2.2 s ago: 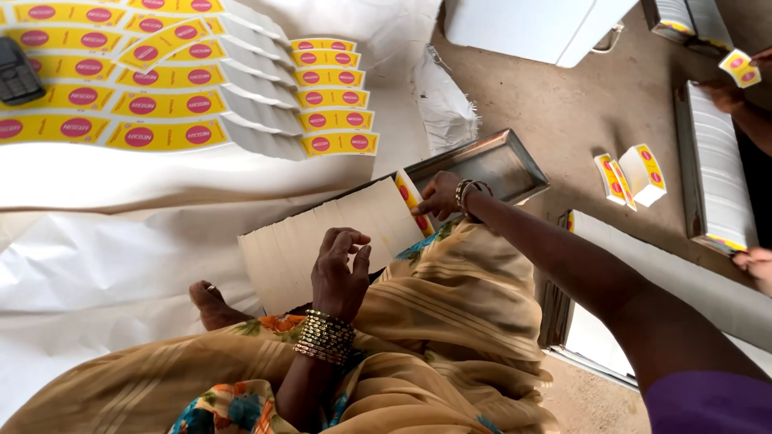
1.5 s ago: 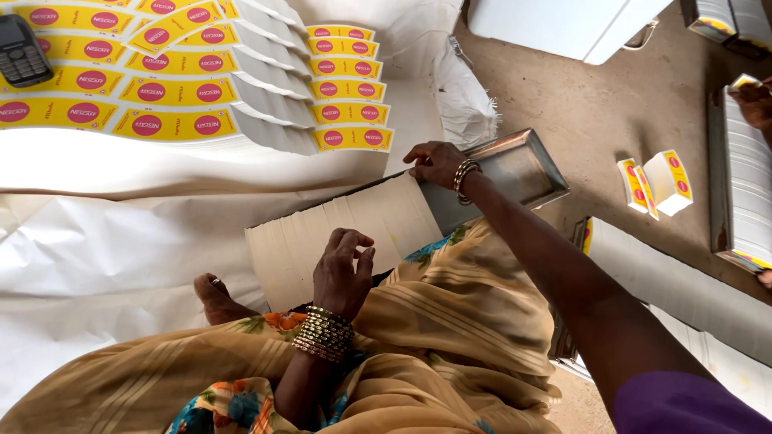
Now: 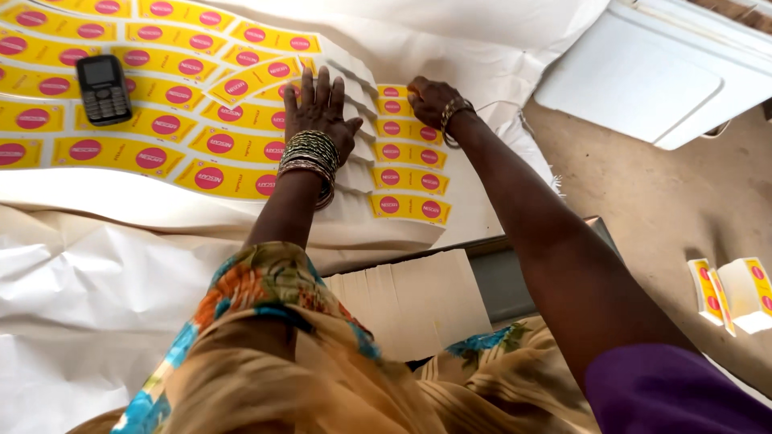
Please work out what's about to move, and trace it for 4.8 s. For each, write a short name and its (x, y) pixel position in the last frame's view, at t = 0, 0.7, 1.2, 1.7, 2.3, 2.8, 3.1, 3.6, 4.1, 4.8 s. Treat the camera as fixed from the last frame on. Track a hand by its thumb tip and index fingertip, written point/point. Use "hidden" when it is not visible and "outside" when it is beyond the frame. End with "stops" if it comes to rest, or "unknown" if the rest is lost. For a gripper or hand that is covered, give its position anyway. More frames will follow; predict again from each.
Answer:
bundle of yellow printed paper cup blanks: (403, 92) (397, 90) (413, 83) (409, 99) (517, 170) (493, 344) (603, 398) (608, 389) (597, 381) (591, 371)
left hand: (359, 120)/(338, 77) (359, 121)/(337, 78) (360, 125)/(339, 82) (360, 124)/(337, 81) (354, 134)/(334, 93) (476, 343)/(462, 318) (525, 376)/(527, 360) (548, 383)/(555, 356) (535, 371)/(545, 349) (539, 362)/(538, 344)
right hand: (409, 96)/(411, 92) (378, 82)/(404, 104) (394, 92)/(399, 86) (396, 75)/(411, 99) (526, 157)/(529, 165) (488, 292)/(493, 300) (731, 363)/(651, 344) (672, 380)/(625, 334) (577, 384)/(603, 341) (595, 375)/(618, 338)

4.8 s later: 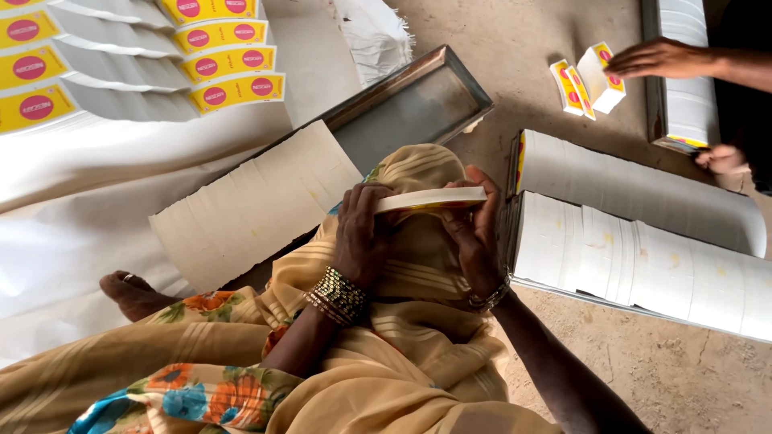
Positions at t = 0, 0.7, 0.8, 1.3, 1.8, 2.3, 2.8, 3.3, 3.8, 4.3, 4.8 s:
bundle of yellow printed paper cup blanks: (431, 200) (424, 200) (423, 200) (423, 200) (444, 200) (430, 132) (360, 144) (351, 162) stops
left hand: (399, 212)/(393, 195) (389, 221)/(393, 193) (389, 220)/(392, 192) (399, 219)/(401, 182) (436, 214)/(436, 186) (364, 177)/(340, 138) (263, 215)/(259, 201) (259, 221)/(253, 205) (324, 256)/(321, 258) (293, 223)/(289, 221) (325, 208)/(296, 165)
right hand: (449, 209)/(470, 171) (451, 208)/(466, 160) (449, 209)/(453, 164) (446, 209)/(448, 166) (454, 214)/(459, 185) (434, 127)/(444, 112) (360, 144)/(366, 133) (350, 164)/(365, 160) (336, 143)/(334, 130) (337, 144)/(331, 132) (333, 158)/(325, 127)

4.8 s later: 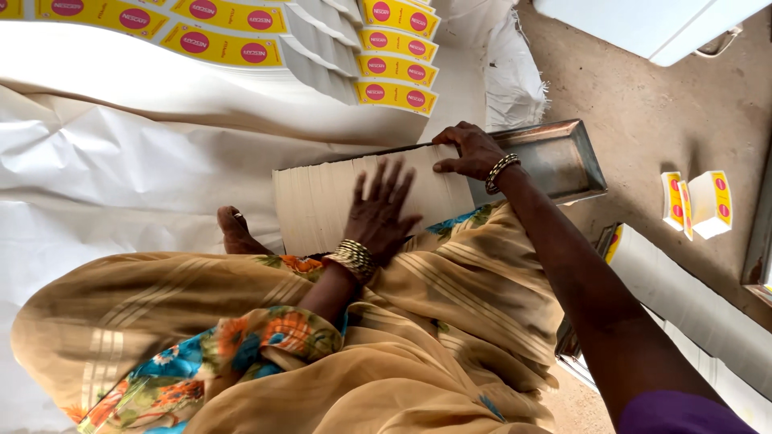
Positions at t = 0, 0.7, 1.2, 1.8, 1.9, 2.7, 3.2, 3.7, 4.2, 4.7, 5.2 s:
bundle of yellow printed paper cup blanks: hidden outside outside outside outside outside outside outside (520, 185) (521, 249) (522, 259)
left hand: (420, 214)/(410, 167) (373, 38)/(359, 5) (362, 11)/outside (364, 6)/outside (365, 6)/outside (361, 5)/outside (357, 8)/outside (356, 10)/outside (410, 49)/(388, 8) (493, 256)/(491, 234) (477, 252)/(494, 234)
right hand: (436, 171)/(437, 142) (435, 60)/(436, 53) outside/(413, 15) outside/(428, 25) outside/(434, 23) outside/(409, 11) outside/(396, 5) outside (543, 134)/(547, 169) (627, 247)/(581, 231) (599, 261)/(572, 218)

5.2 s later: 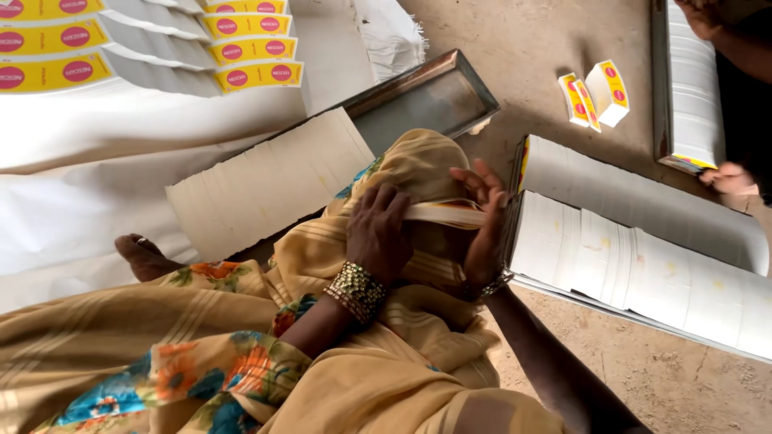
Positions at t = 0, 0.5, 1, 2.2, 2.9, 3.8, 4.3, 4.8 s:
bundle of yellow printed paper cup blanks: (444, 215) (434, 201) (431, 195) (443, 203) (439, 208) (436, 200) (393, 118) (368, 147)
left hand: (403, 221)/(413, 199) (412, 212)/(414, 192) (410, 208)/(402, 192) (413, 220)/(415, 187) (411, 218)/(405, 204) (446, 208)/(440, 186) (316, 208)/(313, 198) (309, 217)/(309, 206)
right hand: (509, 195)/(482, 161) (431, 221)/(457, 166) (469, 203)/(470, 177) (450, 219)/(466, 172) (466, 215)/(482, 181) (458, 214)/(465, 185) (395, 112)/(403, 106) (362, 143)/(374, 143)

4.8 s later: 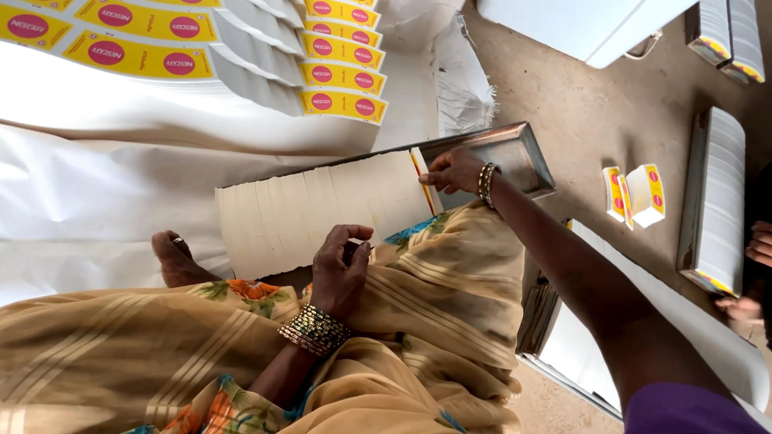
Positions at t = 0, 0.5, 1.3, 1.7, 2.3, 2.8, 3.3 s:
bundle of yellow printed paper cup blanks: hidden hidden hidden (355, 2) (355, 2) outside outside
left hand: (366, 244)/(367, 233) (364, 245)/(365, 237) (365, 246)/(367, 241) (319, 109)/(316, 94) outside (307, 3)/outside outside
right hand: (420, 177)/(428, 178) (414, 164)/(421, 158) (405, 175)/(431, 141) (401, 87)/(417, 80) outside/(366, 22) (330, 9)/(351, 29) outside/(361, 21)

